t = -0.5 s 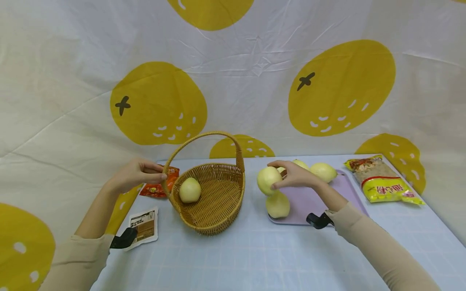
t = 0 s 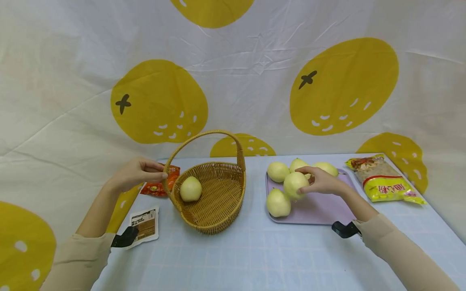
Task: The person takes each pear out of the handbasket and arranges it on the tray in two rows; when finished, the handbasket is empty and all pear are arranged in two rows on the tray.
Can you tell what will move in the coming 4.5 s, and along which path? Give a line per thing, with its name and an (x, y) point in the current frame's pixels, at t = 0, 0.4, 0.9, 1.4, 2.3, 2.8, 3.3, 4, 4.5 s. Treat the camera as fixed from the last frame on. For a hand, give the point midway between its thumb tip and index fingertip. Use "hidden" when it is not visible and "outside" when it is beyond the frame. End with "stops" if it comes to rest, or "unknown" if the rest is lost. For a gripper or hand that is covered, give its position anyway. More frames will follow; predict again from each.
pale yellow pear: (296, 185) (304, 197) (304, 204) stops
right hand: (297, 183) (304, 193) (305, 200) (306, 202) (291, 184) (247, 178) (215, 181) (194, 185) (193, 191)

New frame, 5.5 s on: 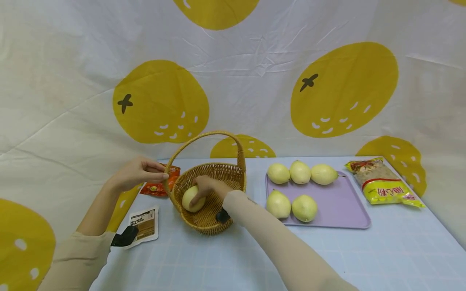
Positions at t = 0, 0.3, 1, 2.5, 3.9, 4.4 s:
pale yellow pear: (194, 199) (194, 192) (234, 181) (337, 201) (330, 211) (330, 211)
right hand: (189, 195) (190, 190) (232, 179) (338, 194) (329, 207) (328, 207)

